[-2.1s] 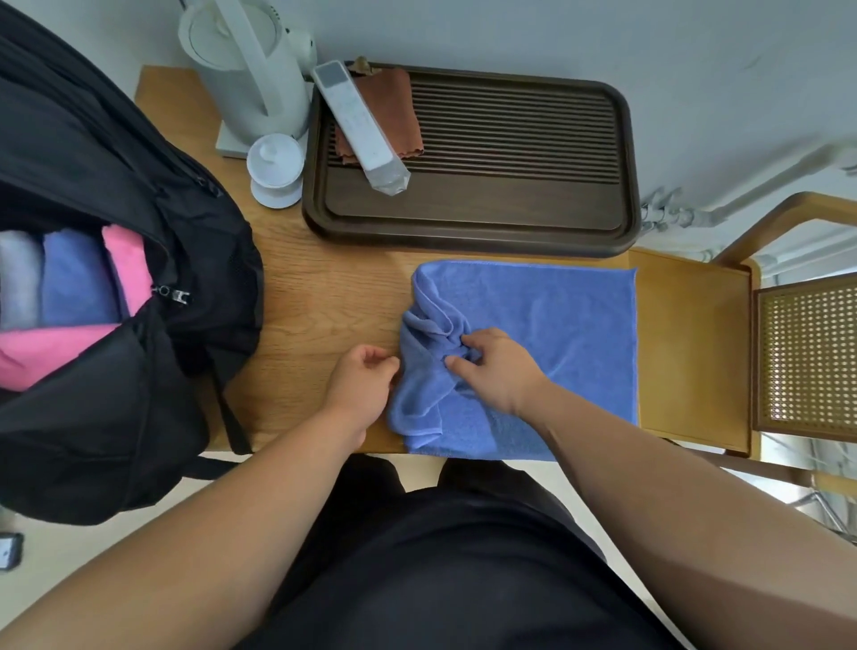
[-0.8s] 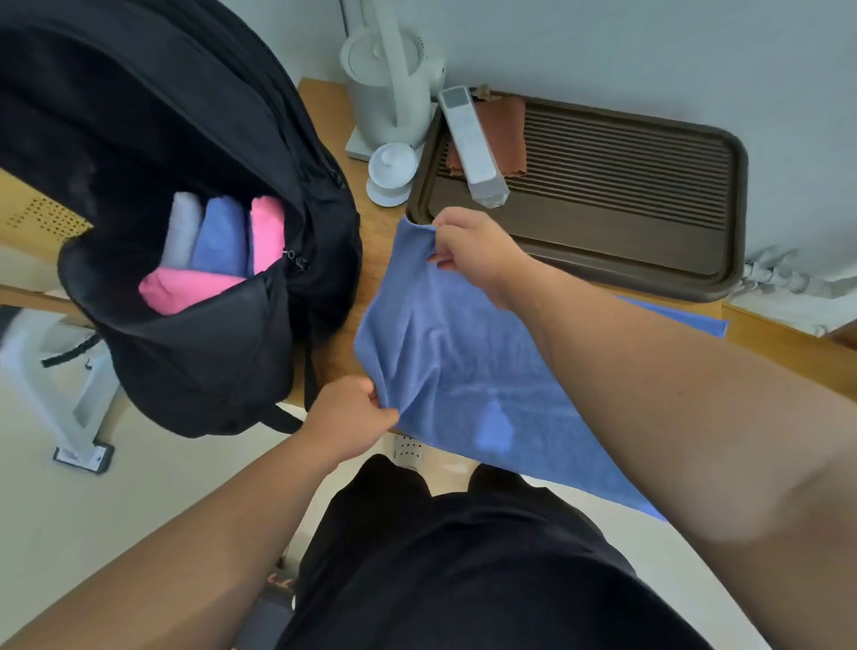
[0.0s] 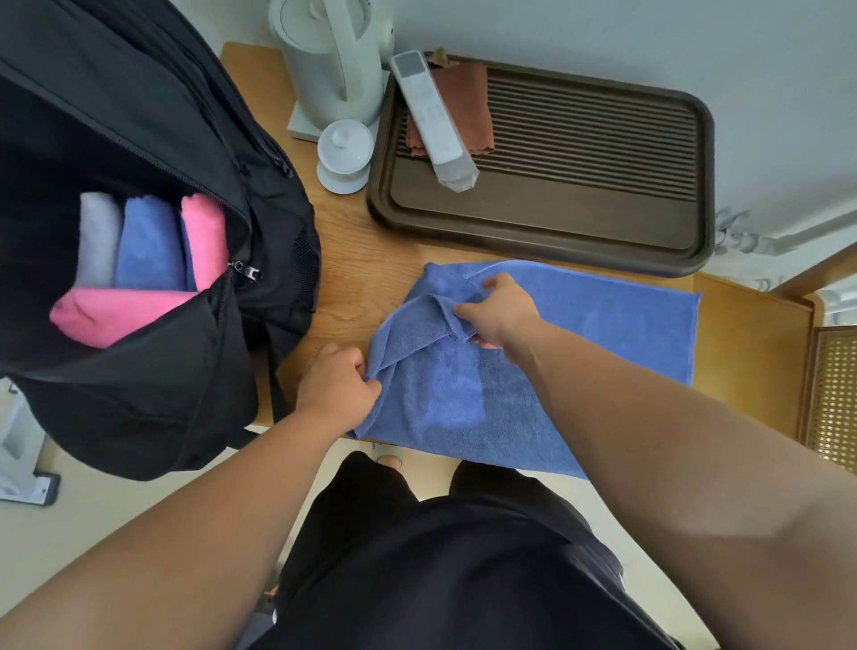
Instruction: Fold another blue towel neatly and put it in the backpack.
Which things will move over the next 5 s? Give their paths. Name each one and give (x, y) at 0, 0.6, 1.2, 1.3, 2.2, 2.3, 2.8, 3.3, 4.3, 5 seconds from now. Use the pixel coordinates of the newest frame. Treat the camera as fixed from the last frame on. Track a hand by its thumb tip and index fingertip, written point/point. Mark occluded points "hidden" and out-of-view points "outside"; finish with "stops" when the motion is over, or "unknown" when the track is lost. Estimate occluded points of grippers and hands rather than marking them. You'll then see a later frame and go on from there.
blue microfiber towel: (522, 373) (481, 372) (542, 369) (551, 371) (565, 378) (575, 379) (577, 377) (582, 370) (464, 353) (463, 353)
left hand: (369, 379)/(357, 381) (353, 389)/(333, 340) (467, 419)/(483, 420) (486, 419)/(500, 423) (528, 439)/(536, 440) (550, 447)/(556, 456) (584, 455)/(576, 464) (622, 430)/(617, 428) (436, 405)/(407, 295) (520, 429)/(493, 426)
right hand: (461, 309)/(481, 288) (383, 243)/(362, 207) (513, 233)/(495, 234) (529, 247)/(512, 246) (542, 281)/(547, 298) (575, 275)/(569, 292) (599, 297)/(591, 295) (636, 310)/(634, 298) (463, 397)/(493, 292) (509, 325)/(510, 288)

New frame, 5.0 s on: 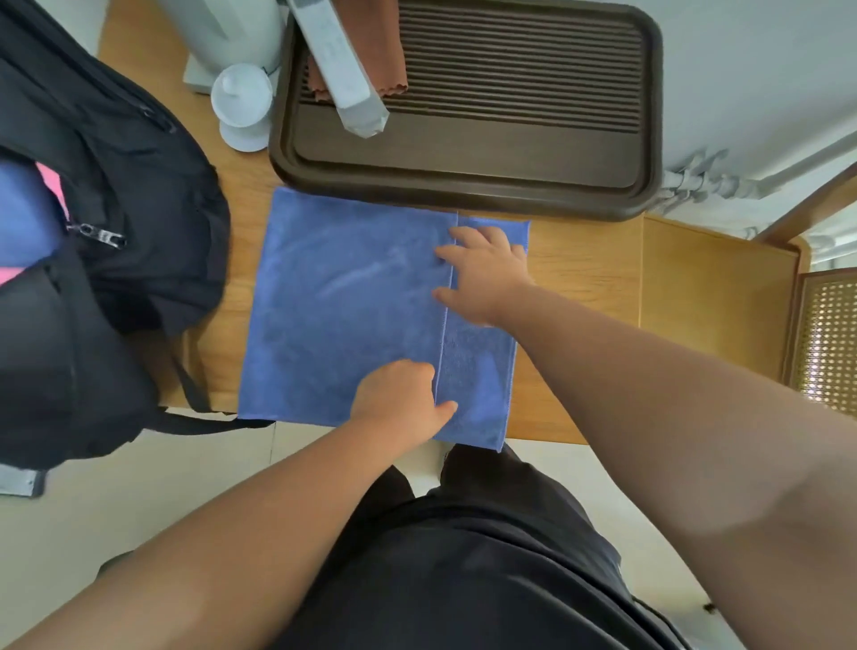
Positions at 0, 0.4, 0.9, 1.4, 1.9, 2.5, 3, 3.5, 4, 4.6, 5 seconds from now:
blue microfiber towel: (386, 319) (386, 321) (386, 322) (409, 323) (415, 324) (432, 327) (437, 328) (429, 331) (427, 351) (443, 292) (443, 327)
left hand: (451, 397)/(418, 395) (429, 408)/(417, 404) (417, 403)/(403, 407) (493, 416)/(482, 413) (504, 422)/(500, 419) (521, 426)/(530, 425) (433, 322)/(414, 247) (382, 242)/(384, 220) (357, 259)/(357, 242) (353, 187)/(329, 193) (329, 304)/(321, 308)
right hand: (435, 285)/(438, 245) (423, 291)/(443, 244) (427, 298)/(443, 240) (497, 278)/(513, 228) (503, 305)/(511, 253) (522, 322)/(540, 257) (484, 361)/(500, 272) (517, 250)/(514, 233) (527, 276)/(512, 269) (561, 204)/(549, 199) (564, 306)/(550, 303)

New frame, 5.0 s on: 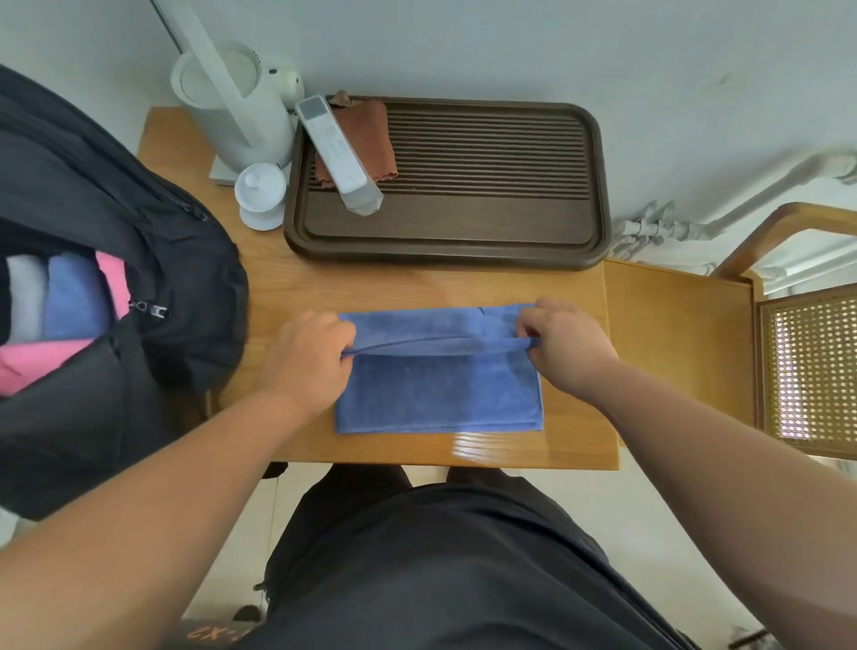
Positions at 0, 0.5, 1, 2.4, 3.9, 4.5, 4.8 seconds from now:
blue microfiber towel: (439, 369) (437, 382) (428, 386) (426, 385) (501, 381) (478, 381) (477, 382)
left hand: (339, 355)/(334, 359) (328, 432)/(340, 432) (398, 394)/(375, 343) (353, 382)/(347, 374) (509, 415)/(486, 354) (451, 395)/(423, 354) (453, 385)/(424, 323)
right hand: (540, 344)/(528, 343) (537, 415)/(519, 411) (450, 391)/(462, 344) (404, 396)/(429, 339) (531, 376)/(534, 346) (513, 395)/(512, 380) (507, 364)/(513, 343)

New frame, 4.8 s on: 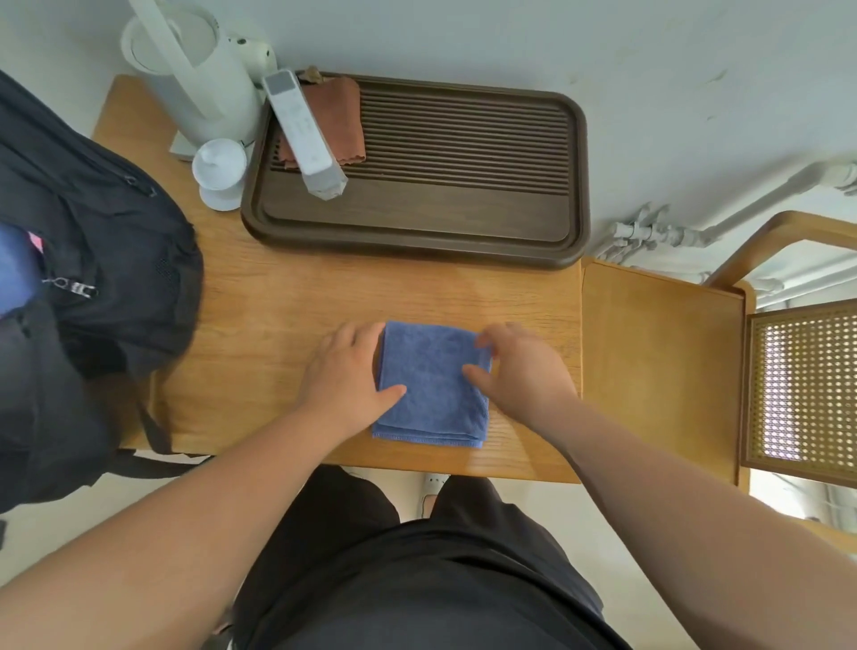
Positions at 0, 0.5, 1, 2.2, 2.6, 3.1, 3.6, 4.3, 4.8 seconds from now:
blue microfiber towel: (433, 383) (434, 384) (436, 365) (422, 391) (438, 388) (439, 391) (394, 373) outside outside
black backpack: (80, 295) (80, 295) (80, 295) (80, 295) (80, 295) (80, 295) (80, 295) outside (25, 271)
left hand: (407, 385)/(381, 317) (419, 408)/(427, 313) (421, 341)/(416, 324) (422, 437)/(412, 376) (431, 360)/(416, 314) (437, 370)/(419, 325) (374, 380)/(369, 342) outside outside
right hand: (465, 365)/(475, 343) (458, 401)/(467, 336) (461, 354)/(470, 327) (429, 376)/(438, 333) (442, 369)/(452, 324) (440, 392)/(448, 343) (410, 379)/(415, 355) outside outside

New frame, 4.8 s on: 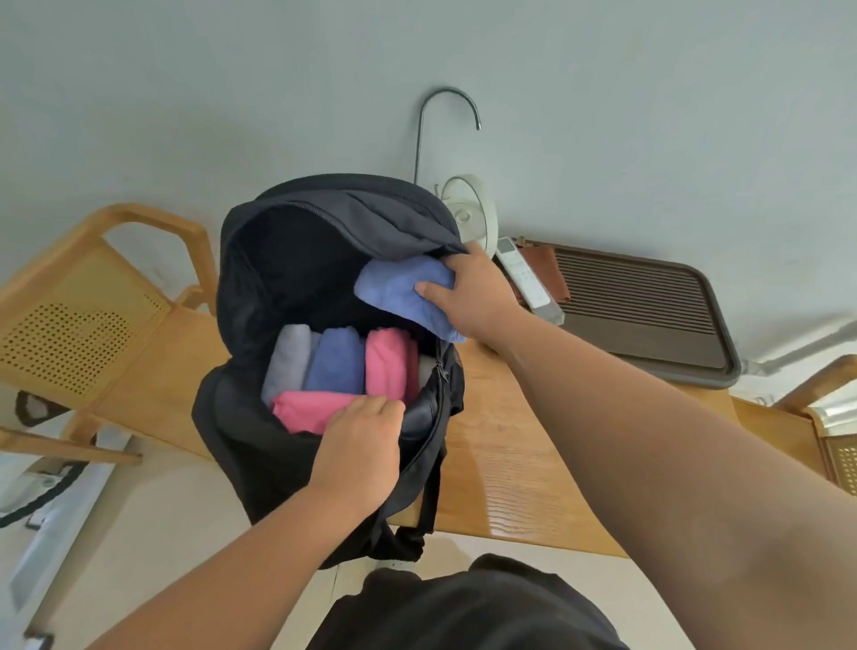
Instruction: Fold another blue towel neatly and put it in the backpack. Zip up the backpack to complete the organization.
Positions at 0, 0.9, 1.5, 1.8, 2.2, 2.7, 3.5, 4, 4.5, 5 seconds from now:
blue microfiber towel: (406, 292) (599, 340) (604, 384) (521, 427) (474, 427) (475, 424) (477, 417) (484, 424) stops
black backpack: (335, 365) (510, 403) (522, 423) (527, 421) (533, 415) (513, 410) (513, 410) (513, 410) (496, 414) (500, 417)
left hand: (389, 453)/(394, 434) (622, 508)/(614, 494) (495, 476)/(471, 475) (473, 496)/(455, 469) (487, 499)/(464, 448) (521, 492)/(491, 429) (505, 467)/(497, 445) (493, 506)/(473, 516) (595, 456)/(589, 457) (687, 471)/(668, 415)
right hand: (421, 284)/(435, 283) (621, 330)/(630, 339) (623, 408)/(640, 396) (535, 427)/(550, 419) (476, 427)/(491, 414) (530, 452)/(515, 454) (526, 470)/(497, 442) (539, 505)/(530, 508) (667, 441)/(652, 428) (641, 450)/(649, 472)

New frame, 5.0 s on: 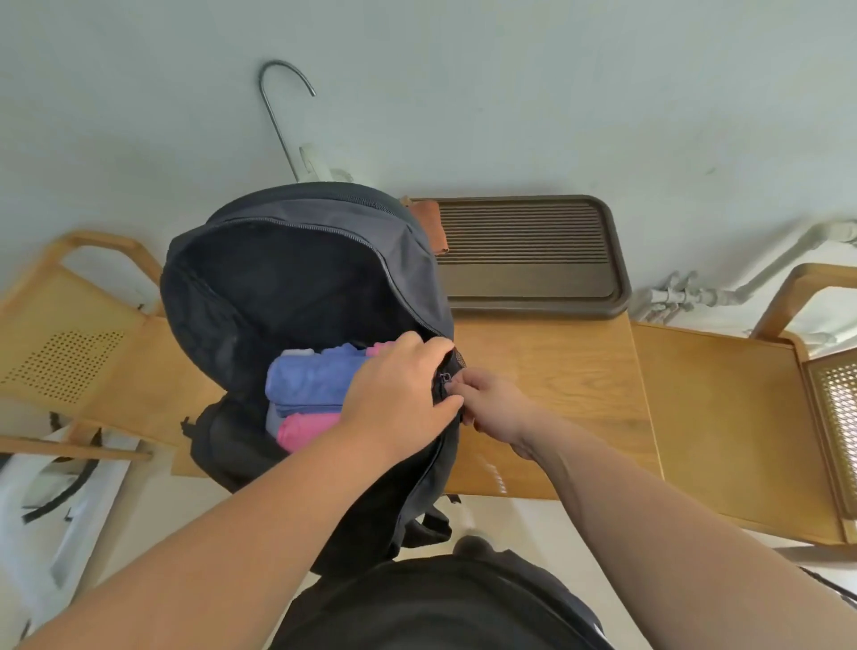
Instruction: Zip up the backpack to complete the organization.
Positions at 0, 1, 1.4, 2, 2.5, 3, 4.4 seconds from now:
left hand: (461, 395)/(449, 343) (431, 372)/(426, 394) (419, 357)/(425, 386) (425, 346)/(428, 373) (412, 328)/(410, 361) (416, 342)/(422, 372) (375, 375)/(388, 390)
right hand: (448, 383)/(454, 403) (440, 381)/(428, 370) (453, 361)/(444, 361) (438, 356)/(444, 363) (449, 329)/(458, 337) (433, 356)/(429, 333) (409, 386)/(401, 356)

